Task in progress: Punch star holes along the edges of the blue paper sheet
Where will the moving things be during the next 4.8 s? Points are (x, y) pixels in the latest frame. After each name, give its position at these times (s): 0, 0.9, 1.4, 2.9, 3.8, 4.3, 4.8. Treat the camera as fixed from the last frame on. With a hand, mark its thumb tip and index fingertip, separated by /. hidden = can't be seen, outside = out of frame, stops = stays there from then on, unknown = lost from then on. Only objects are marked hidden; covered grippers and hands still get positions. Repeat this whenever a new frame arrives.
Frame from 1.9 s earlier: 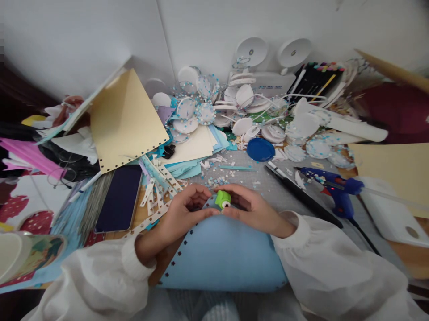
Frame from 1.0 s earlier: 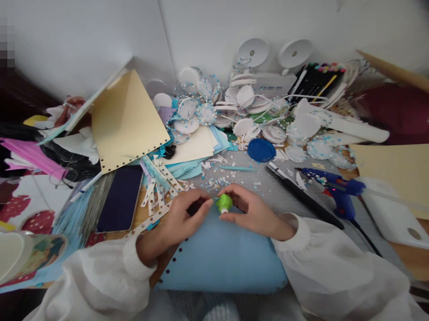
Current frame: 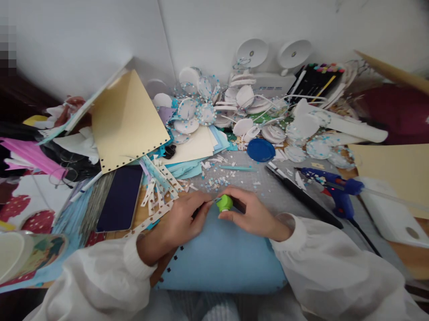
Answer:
green star hole punch: (225, 203) (222, 213) (226, 209) (223, 212) (226, 211) (221, 214) (223, 213)
left hand: (208, 205)/(214, 205) (227, 233)/(213, 217) (214, 213)/(211, 220) (228, 232)/(214, 217) (211, 206)/(204, 217) (227, 232)/(216, 214) (227, 230)/(218, 213)
right hand: (217, 214)/(218, 203) (216, 221)/(217, 215) (217, 220)/(219, 208) (218, 220)/(218, 215) (219, 223)/(221, 210) (221, 221)/(220, 216) (223, 216)/(219, 214)

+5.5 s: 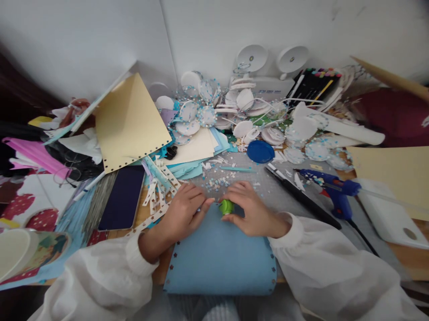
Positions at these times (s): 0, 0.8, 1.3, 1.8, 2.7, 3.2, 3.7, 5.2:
blue paper sheet: (221, 251) (221, 260) (220, 261) (221, 256) (212, 256) (215, 256) (217, 258) (214, 248)
left hand: (210, 201)/(205, 211) (231, 221)/(217, 204) (228, 221)/(215, 203) (220, 217)/(209, 206) (210, 201)/(205, 204) (223, 216)/(214, 201) (228, 216)/(215, 202) (225, 212)/(221, 192)
right hand: (220, 217)/(223, 207) (225, 213)/(228, 210) (226, 214)/(225, 211) (220, 215)/(222, 206) (217, 215)/(216, 203) (222, 211)/(221, 203) (227, 212)/(225, 209) (235, 198)/(232, 186)

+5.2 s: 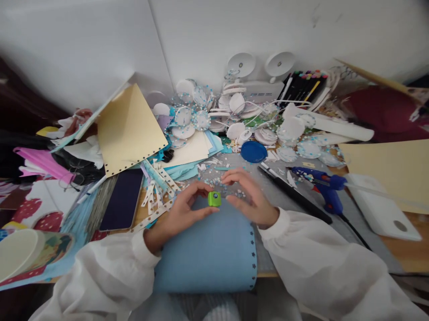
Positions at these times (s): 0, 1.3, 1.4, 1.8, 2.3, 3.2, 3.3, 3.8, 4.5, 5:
green star hole punch: (214, 199) (214, 205) (214, 205) (215, 207) (217, 209) (217, 208) (215, 207) (210, 205) stops
teal tweezers: (227, 169) (244, 181) (244, 182) (245, 184) (241, 185) (245, 174) (246, 173) (239, 188) (234, 190) (235, 191)
left hand: (217, 209)/(213, 191) (215, 217)/(215, 197) (216, 216)/(215, 197) (216, 218)/(217, 198) (218, 220)/(219, 202) (218, 221)/(217, 201) (218, 221)/(215, 200) (217, 218)/(203, 200) (219, 218)/(206, 203) (218, 218)/(207, 203)
right hand: (225, 195)/(222, 185) (235, 186)/(237, 181) (234, 187)/(236, 183) (235, 190)/(236, 186) (232, 190)/(234, 188) (236, 177)/(238, 175) (236, 175)/(239, 174) (230, 192)/(233, 189) stops

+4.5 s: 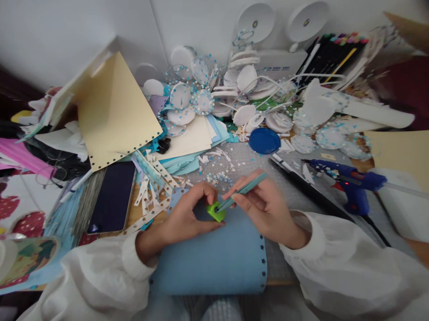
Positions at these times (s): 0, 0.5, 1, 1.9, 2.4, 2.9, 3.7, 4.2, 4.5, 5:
green star hole punch: (216, 211) (216, 211) (216, 213) (218, 208) (218, 209) (216, 212) (215, 207) (208, 203) (205, 209) (205, 208)
teal tweezers: (243, 190) (245, 191) (244, 195) (258, 206) (253, 197) (248, 194) (257, 164) (262, 159) (249, 156) (238, 161)
left hand: (224, 223)/(210, 206) (224, 223)/(210, 206) (225, 222)/(211, 210) (226, 222)/(213, 201) (222, 220)/(215, 201) (222, 217)/(216, 206) (220, 218)/(217, 198) (212, 210)/(210, 192) (216, 212)/(214, 199) (214, 207)/(211, 199)
right hand: (236, 197)/(237, 196) (237, 196)/(241, 194) (237, 200)/(238, 200) (244, 204)/(248, 208) (242, 203)/(247, 202) (239, 198)/(245, 198) (251, 165)/(257, 165) (258, 158)/(259, 160) (248, 165)/(248, 159) (248, 166)/(244, 153)

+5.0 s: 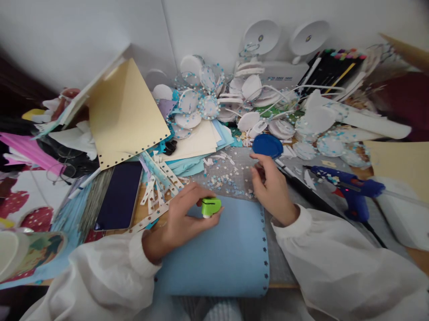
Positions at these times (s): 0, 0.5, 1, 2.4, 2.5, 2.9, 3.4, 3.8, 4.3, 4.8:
green star hole punch: (211, 208) (212, 202) (241, 179) (266, 171) (259, 174) (230, 200) (227, 205) (228, 206) (227, 207) (227, 202)
blue paper sheet: (215, 251) (215, 251) (216, 258) (230, 255) (231, 253) (225, 251) (223, 253) stops
left hand: (220, 208)/(217, 200) (224, 206)/(216, 202) (214, 205)/(218, 187) (212, 207)/(217, 203) (213, 206)/(218, 201) (217, 201)/(220, 199) (213, 201)/(217, 199) (214, 202)/(218, 203) (234, 226)/(219, 205) (233, 218)/(220, 200)
right hand: (252, 170)/(249, 157) (220, 222)/(214, 193) (236, 188)/(242, 172) (268, 175)/(259, 161) (259, 180)/(252, 166) (227, 214)/(217, 190) (225, 220)/(214, 194) (221, 221)/(221, 206) (222, 215)/(225, 210) (225, 209)/(227, 207)

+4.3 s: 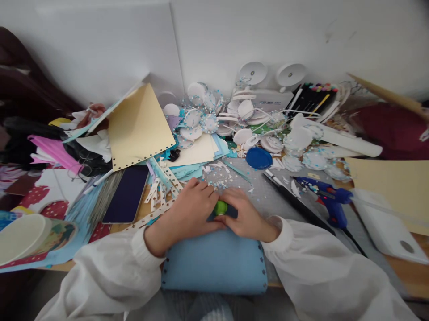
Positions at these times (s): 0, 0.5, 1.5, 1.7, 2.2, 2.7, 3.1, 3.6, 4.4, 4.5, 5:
green star hole punch: (221, 208) (221, 204) (225, 204) (225, 205) (224, 206) (224, 204) (231, 189) (233, 189) (231, 196) stops
left hand: (225, 224)/(213, 205) (225, 218)/(215, 202) (225, 229)/(215, 194) (224, 229)/(215, 194) (227, 219)/(217, 204) (226, 219)/(214, 201) (217, 215)/(211, 198) (217, 207)/(214, 206) (204, 202)/(209, 206) (204, 203)/(209, 206) (206, 206)/(205, 207)
right hand: (216, 215)/(218, 210) (219, 210)/(221, 208) (219, 214)/(220, 203) (220, 214)/(221, 206) (220, 212)/(223, 207) (220, 211)/(220, 203) (224, 194)/(225, 187) (225, 197)/(228, 184) (223, 205)/(225, 188) stops

